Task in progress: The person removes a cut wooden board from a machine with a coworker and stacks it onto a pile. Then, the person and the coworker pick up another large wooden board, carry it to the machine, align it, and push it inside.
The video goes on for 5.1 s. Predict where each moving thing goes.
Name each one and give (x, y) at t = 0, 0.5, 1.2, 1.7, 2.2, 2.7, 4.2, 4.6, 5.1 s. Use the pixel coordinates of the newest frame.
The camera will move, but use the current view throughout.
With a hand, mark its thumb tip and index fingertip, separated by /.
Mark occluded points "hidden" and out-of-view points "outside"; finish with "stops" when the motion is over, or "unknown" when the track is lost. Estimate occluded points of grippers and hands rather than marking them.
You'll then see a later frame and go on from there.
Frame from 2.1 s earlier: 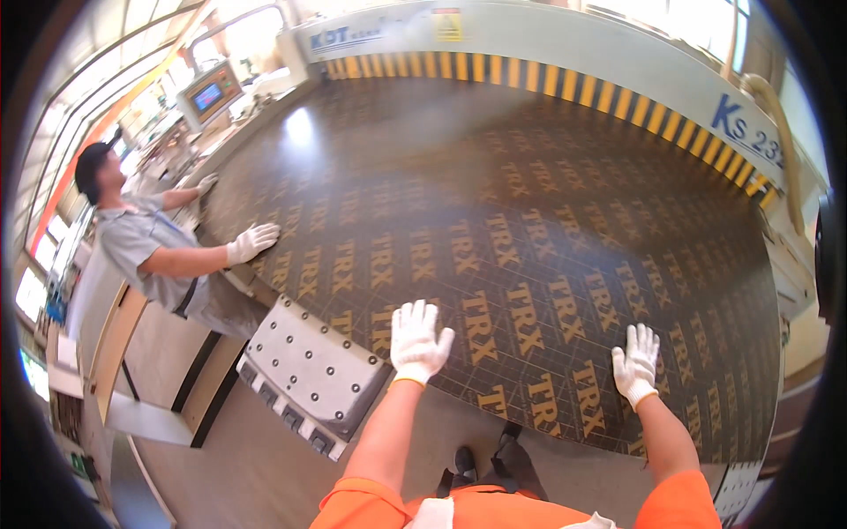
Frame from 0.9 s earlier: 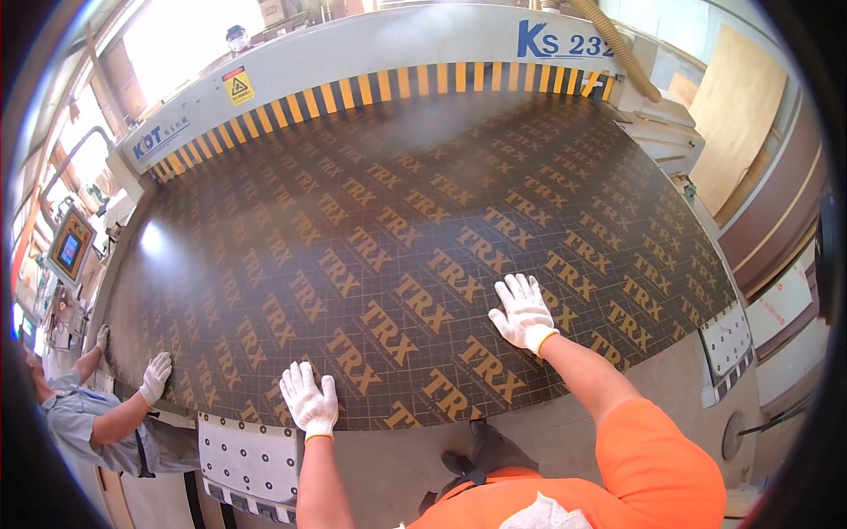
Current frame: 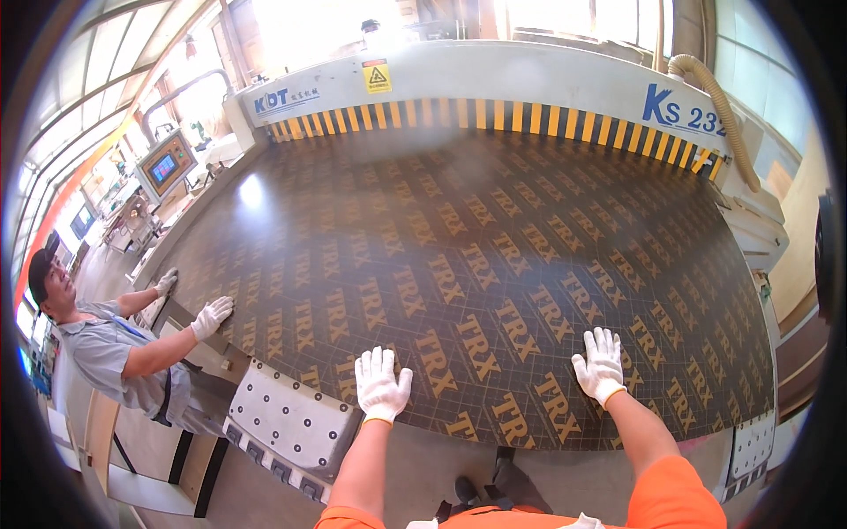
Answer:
left hand: (407, 371)/(387, 351) (408, 374)/(388, 354) (407, 372)/(388, 353) (411, 377)/(392, 355) (409, 383)/(393, 364) stops

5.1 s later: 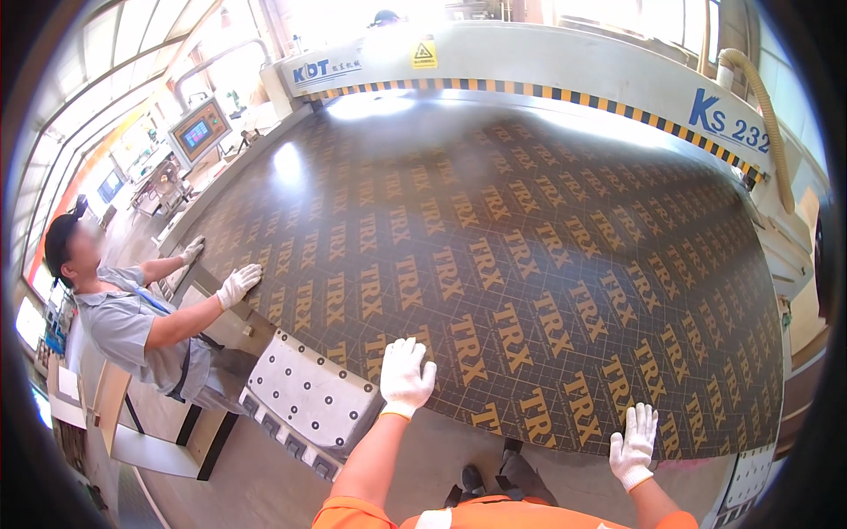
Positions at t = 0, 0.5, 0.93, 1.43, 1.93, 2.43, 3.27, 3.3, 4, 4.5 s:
large dark plywood board with TRX print: (476, 222) (476, 222) (473, 220) (464, 222) (471, 241) (468, 253) (435, 270) (425, 267) (413, 242) (434, 222)
left hand: (432, 364)/(423, 350) (431, 363)/(423, 353) (432, 363)/(423, 352) (434, 362)/(425, 348) (433, 356)/(421, 336) (439, 358)/(424, 338) (420, 365)/(418, 356) (420, 364)/(418, 355) (404, 322)/(390, 304) (424, 287)/(398, 267)
right hand: (618, 439)/(634, 412) (618, 439)/(634, 412) (619, 439)/(635, 410) (622, 435)/(636, 406) (620, 430)/(635, 405) (624, 425)/(636, 407) (624, 431)/(636, 412) (621, 432)/(632, 413) (611, 395)/(622, 375) (625, 349)/(636, 327)

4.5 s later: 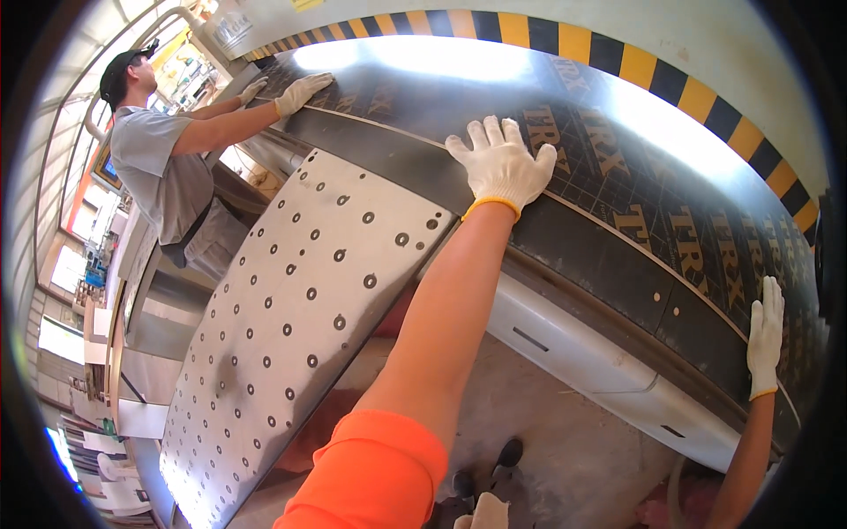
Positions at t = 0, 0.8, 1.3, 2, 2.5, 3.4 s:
large dark plywood board with TRX print: (556, 86) (554, 75) (567, 82) (572, 85) (580, 87) (549, 70)
left hand: (543, 149)/(502, 122) (574, 103)/(535, 81) (579, 90)/(544, 73) (581, 89)/(565, 92) (579, 85)/(567, 89) (591, 175)/(578, 124)
right hand: (761, 304)/(770, 278) (770, 241)/(774, 222) (765, 219)/(769, 207) (770, 214)/(771, 210) (771, 220)/(770, 213) (649, 141)/(658, 138)

